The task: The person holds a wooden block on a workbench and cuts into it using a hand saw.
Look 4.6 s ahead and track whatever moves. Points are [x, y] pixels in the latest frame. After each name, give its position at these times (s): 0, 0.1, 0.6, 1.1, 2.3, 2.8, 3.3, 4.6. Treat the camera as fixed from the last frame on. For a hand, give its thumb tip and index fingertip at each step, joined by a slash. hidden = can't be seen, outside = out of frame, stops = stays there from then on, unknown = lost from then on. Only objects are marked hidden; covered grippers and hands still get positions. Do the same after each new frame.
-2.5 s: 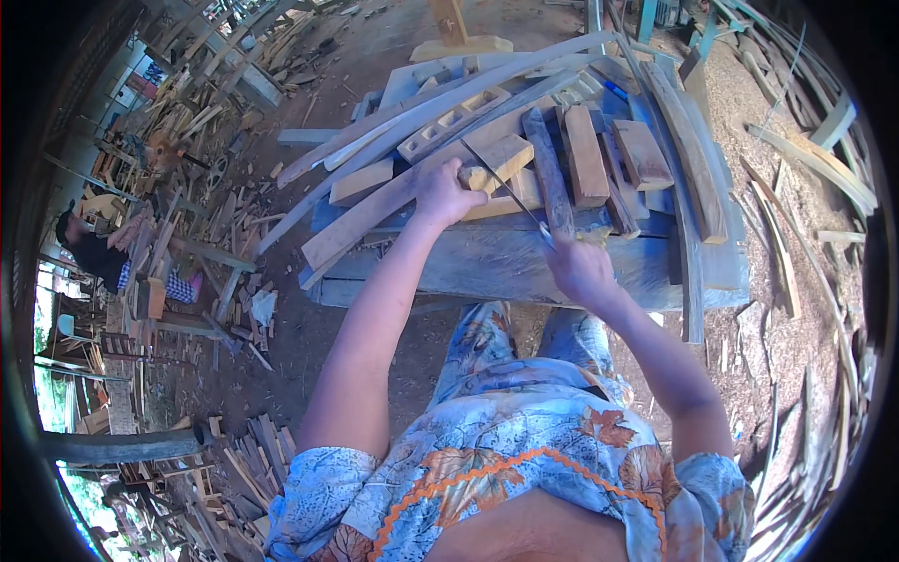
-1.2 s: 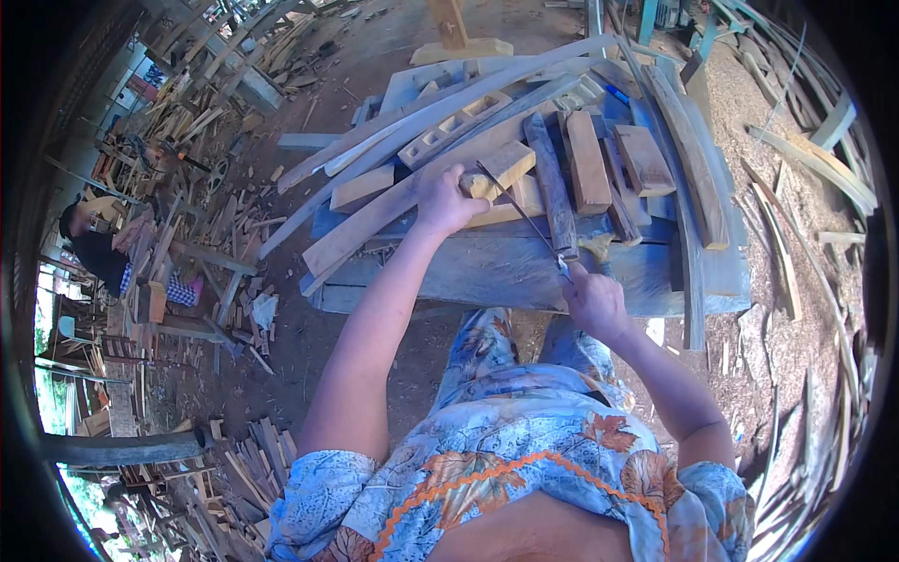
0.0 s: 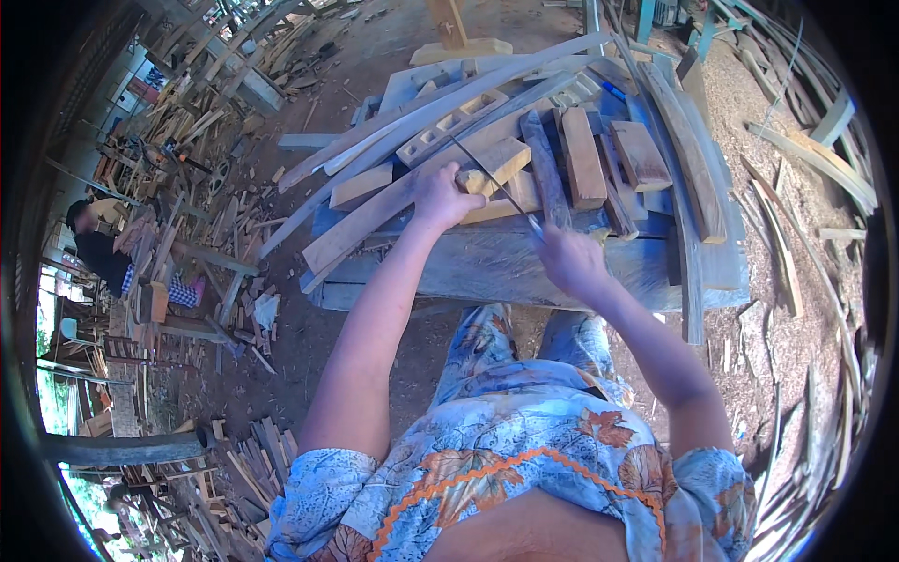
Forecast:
hand saw with thin metal blade: [507, 194] [535, 222] [494, 178] [479, 153] [481, 156] [526, 208] [522, 209] [517, 205]
right hand: [543, 248]/[547, 239] [567, 271]/[570, 260] [532, 231]/[538, 226] [510, 201]/[516, 202] [515, 208]/[523, 207] [558, 259]/[562, 250] [551, 256]/[558, 253] [549, 254]/[556, 251]

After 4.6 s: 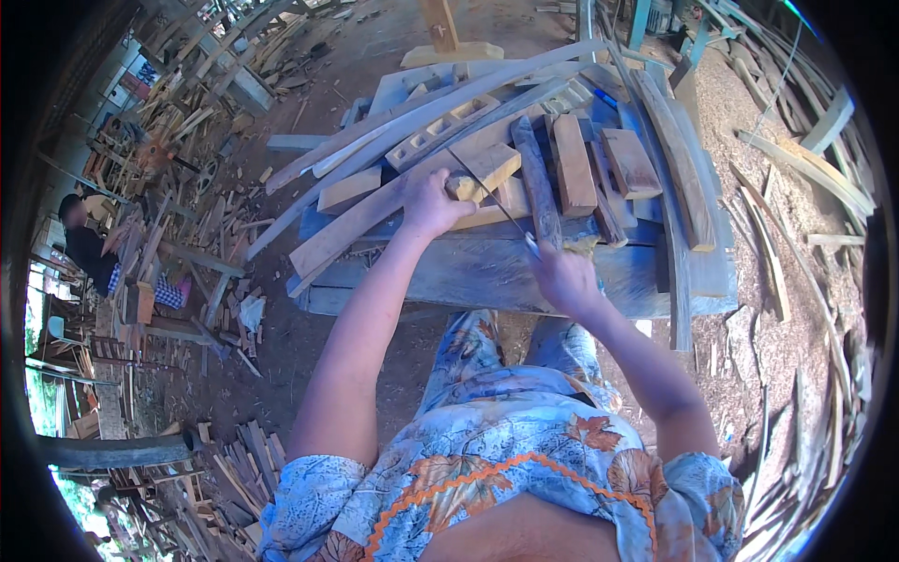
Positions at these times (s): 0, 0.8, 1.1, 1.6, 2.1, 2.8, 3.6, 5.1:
hand saw with thin metal blade: [504, 212] [521, 226] [463, 158] [493, 189] [513, 214] [520, 218] [484, 183] [462, 157]
right hand: [537, 261]/[543, 258] [552, 272]/[557, 266] [498, 206]/[505, 207] [524, 239]/[533, 236] [542, 265]/[549, 256] [552, 270]/[558, 262] [521, 229]/[530, 229] [500, 205]/[507, 208]

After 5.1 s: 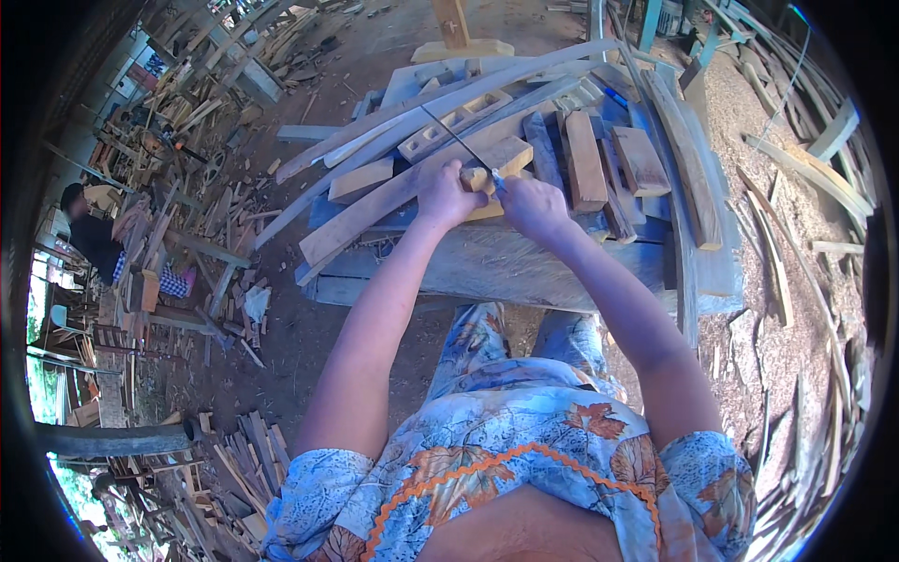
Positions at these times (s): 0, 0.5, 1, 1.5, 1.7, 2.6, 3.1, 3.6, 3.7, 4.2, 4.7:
hand saw with thin metal blade: [469, 150] [481, 167] [520, 212] [511, 205] [512, 200] [477, 159] [487, 172] [524, 213] [502, 187] [529, 221] [489, 176]
right hand: [507, 199]/[514, 202] [519, 215]/[528, 219] [552, 261]/[559, 257] [547, 254]/[553, 253] [547, 248]/[553, 248] [511, 209]/[517, 211] [520, 220]/[529, 221] [554, 265]/[561, 261] [538, 239]/[544, 236] [559, 272]/[565, 268] [524, 227]/[530, 228]

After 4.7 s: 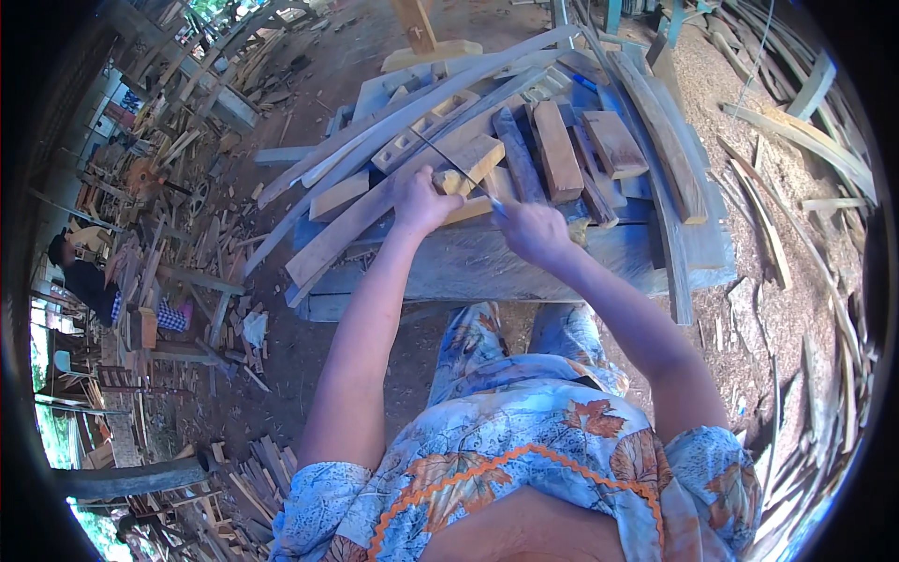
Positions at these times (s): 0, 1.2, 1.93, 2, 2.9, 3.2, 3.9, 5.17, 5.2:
hand saw with thin metal blade: [466, 176] [452, 159] [465, 178] [482, 193] [473, 181] [471, 181] [491, 198] [479, 188] [485, 195]
right hand: [507, 223]/[514, 224] [495, 207]/[498, 207] [501, 222]/[509, 224] [521, 242]/[529, 242] [520, 225]/[525, 227] [511, 230]/[517, 228] [527, 246]/[533, 243] [513, 233]/[523, 232] [519, 240]/[530, 238]

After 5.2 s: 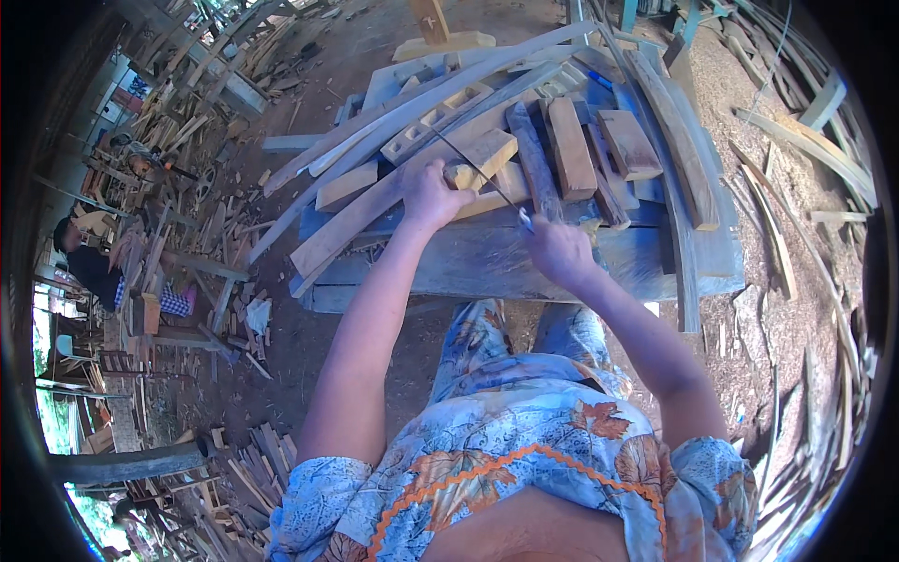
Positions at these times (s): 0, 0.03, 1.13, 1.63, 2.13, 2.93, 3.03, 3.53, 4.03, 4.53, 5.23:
hand saw with thin metal blade: [490, 184] [497, 192] [469, 162] [464, 154] [485, 175] [465, 156] [475, 171] [465, 156] [489, 177] [521, 212] [519, 208]
right hand: [524, 232]/[534, 231] [529, 238]/[541, 237] [507, 208]/[516, 212] [505, 200]/[512, 202] [524, 224]/[531, 223] [500, 201]/[511, 206] [513, 216]/[522, 220] [503, 202]/[511, 205] [531, 226]/[538, 229] [554, 259]/[563, 257] [554, 257]/[563, 255]

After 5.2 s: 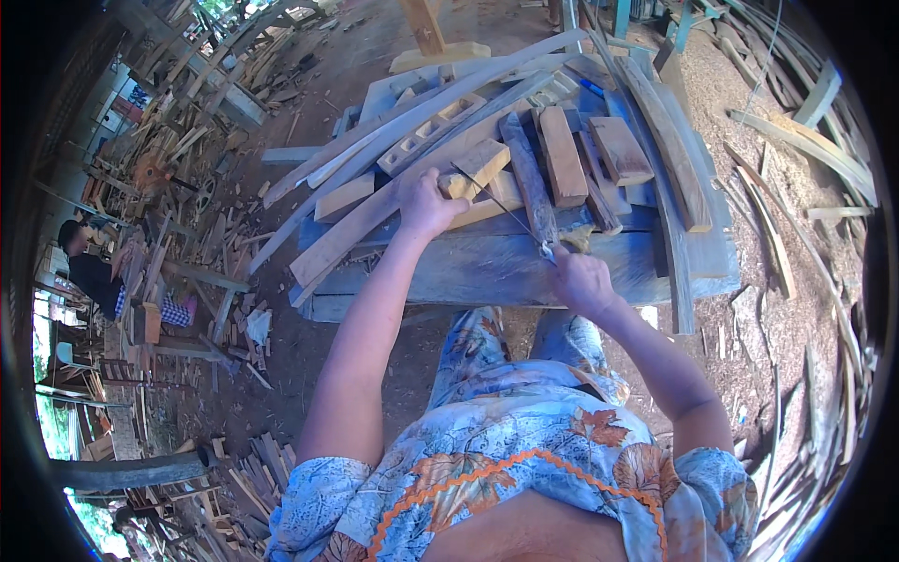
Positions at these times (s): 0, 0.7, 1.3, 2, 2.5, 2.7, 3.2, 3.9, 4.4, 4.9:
hand saw with thin metal blade: [513, 216] [504, 211] [502, 210] [503, 205] [492, 198] [487, 191] [499, 203] [475, 182] [511, 211] [506, 209]
right hand: [547, 263]/[556, 262] [539, 257]/[547, 254] [537, 253]/[545, 252] [539, 248]/[547, 246] [529, 243]/[538, 245] [525, 232]/[533, 234] [532, 250]/[541, 247] [523, 231]/[527, 231] [550, 258]/[556, 252] [547, 257]/[554, 256]

